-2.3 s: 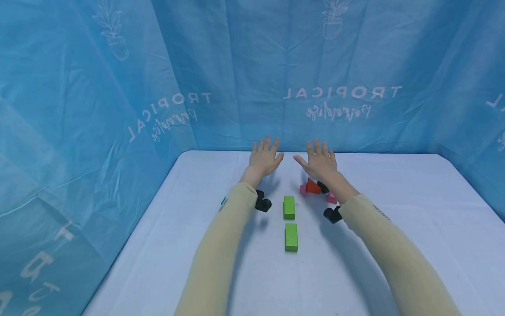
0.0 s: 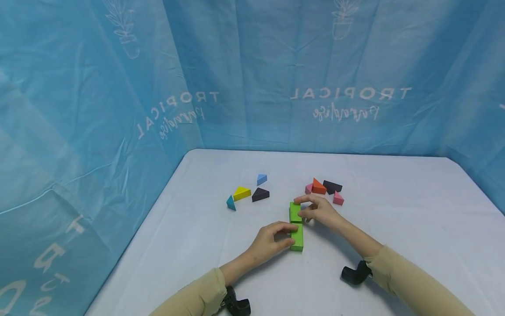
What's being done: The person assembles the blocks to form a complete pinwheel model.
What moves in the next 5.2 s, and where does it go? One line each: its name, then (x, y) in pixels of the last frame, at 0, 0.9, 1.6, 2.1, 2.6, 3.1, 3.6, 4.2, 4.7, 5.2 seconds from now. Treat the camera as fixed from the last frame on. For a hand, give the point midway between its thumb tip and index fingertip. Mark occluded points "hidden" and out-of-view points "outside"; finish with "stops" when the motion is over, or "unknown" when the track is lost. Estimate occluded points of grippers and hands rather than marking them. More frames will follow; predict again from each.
pink triangle block: (338, 199) (338, 199) (338, 199) (337, 198) (339, 192) (323, 181) (294, 185) (295, 197) stops
left hand: (291, 234) (289, 224) (291, 220) stops
right hand: (291, 207) (305, 195) (339, 190) (331, 196) (334, 191) (318, 181) (291, 185) (290, 196) (291, 190) (288, 194)

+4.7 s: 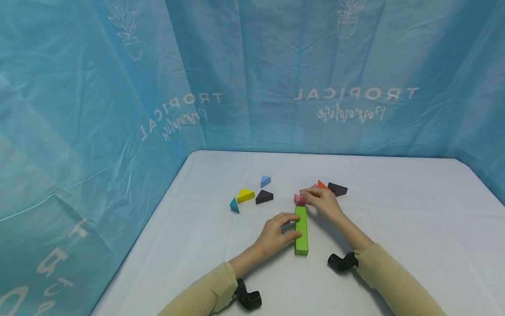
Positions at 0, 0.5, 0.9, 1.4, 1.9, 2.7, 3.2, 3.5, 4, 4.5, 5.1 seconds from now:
dark brown triangle block: (338, 189) (338, 189) (338, 189) (338, 189) (338, 189) (337, 189) (336, 190) (337, 189) (335, 183) (315, 190) (310, 199)
right hand: (295, 192) (292, 197) (293, 201) (292, 201) (327, 176) (336, 187) (335, 188) (337, 187) (334, 182) (316, 188) (309, 196)

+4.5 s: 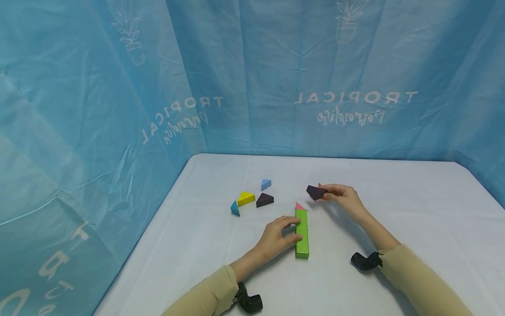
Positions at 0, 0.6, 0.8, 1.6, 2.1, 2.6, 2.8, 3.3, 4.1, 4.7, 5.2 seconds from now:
dark brown triangle block: (316, 192) (310, 202) (310, 203) (308, 204) stops
right hand: (316, 190) (309, 199) (310, 200) (306, 199) (303, 200) (308, 196) (315, 191) (312, 189) (308, 191) stops

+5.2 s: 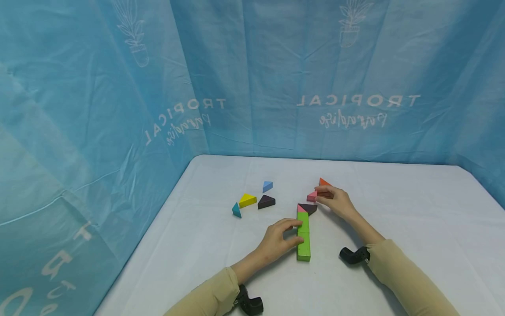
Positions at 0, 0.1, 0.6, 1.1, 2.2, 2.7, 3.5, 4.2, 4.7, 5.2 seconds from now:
pink triangle block: (312, 197) (312, 196) (301, 197) (302, 198) stops
right hand: (309, 193) (308, 192) (298, 192) (298, 190) (297, 197) (321, 179) (328, 181) (321, 181) (318, 181) (316, 180)

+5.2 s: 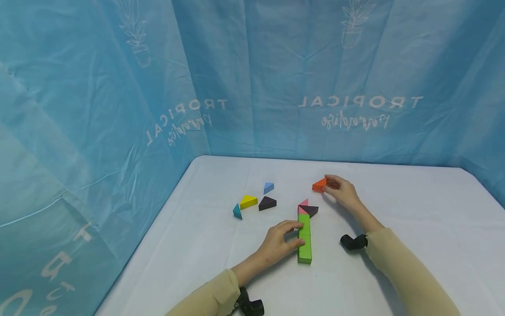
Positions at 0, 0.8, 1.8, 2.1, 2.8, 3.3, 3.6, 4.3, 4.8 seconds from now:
orange triangle block: (320, 185) (304, 193) stops
right hand: (318, 181) (299, 188) (295, 190) (295, 191) (301, 185) (304, 219) (303, 225) (301, 231) (301, 231)

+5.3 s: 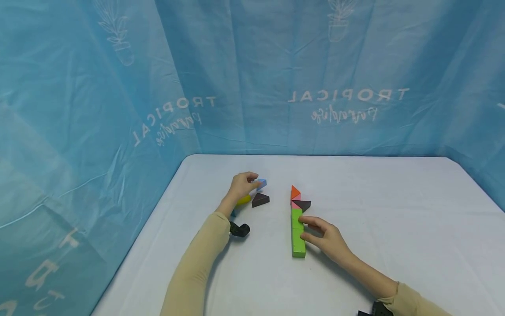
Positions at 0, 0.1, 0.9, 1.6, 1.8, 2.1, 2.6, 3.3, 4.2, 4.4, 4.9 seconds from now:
light blue triangle block: (261, 183) (261, 184) (266, 175) (274, 204) (273, 204) (275, 202) (275, 202) (274, 200) (271, 203) stops
left hand: (255, 179) (256, 181) (259, 175) (274, 192) (274, 192) (275, 199) (272, 200) (271, 192) (264, 193) (265, 198) (266, 203)

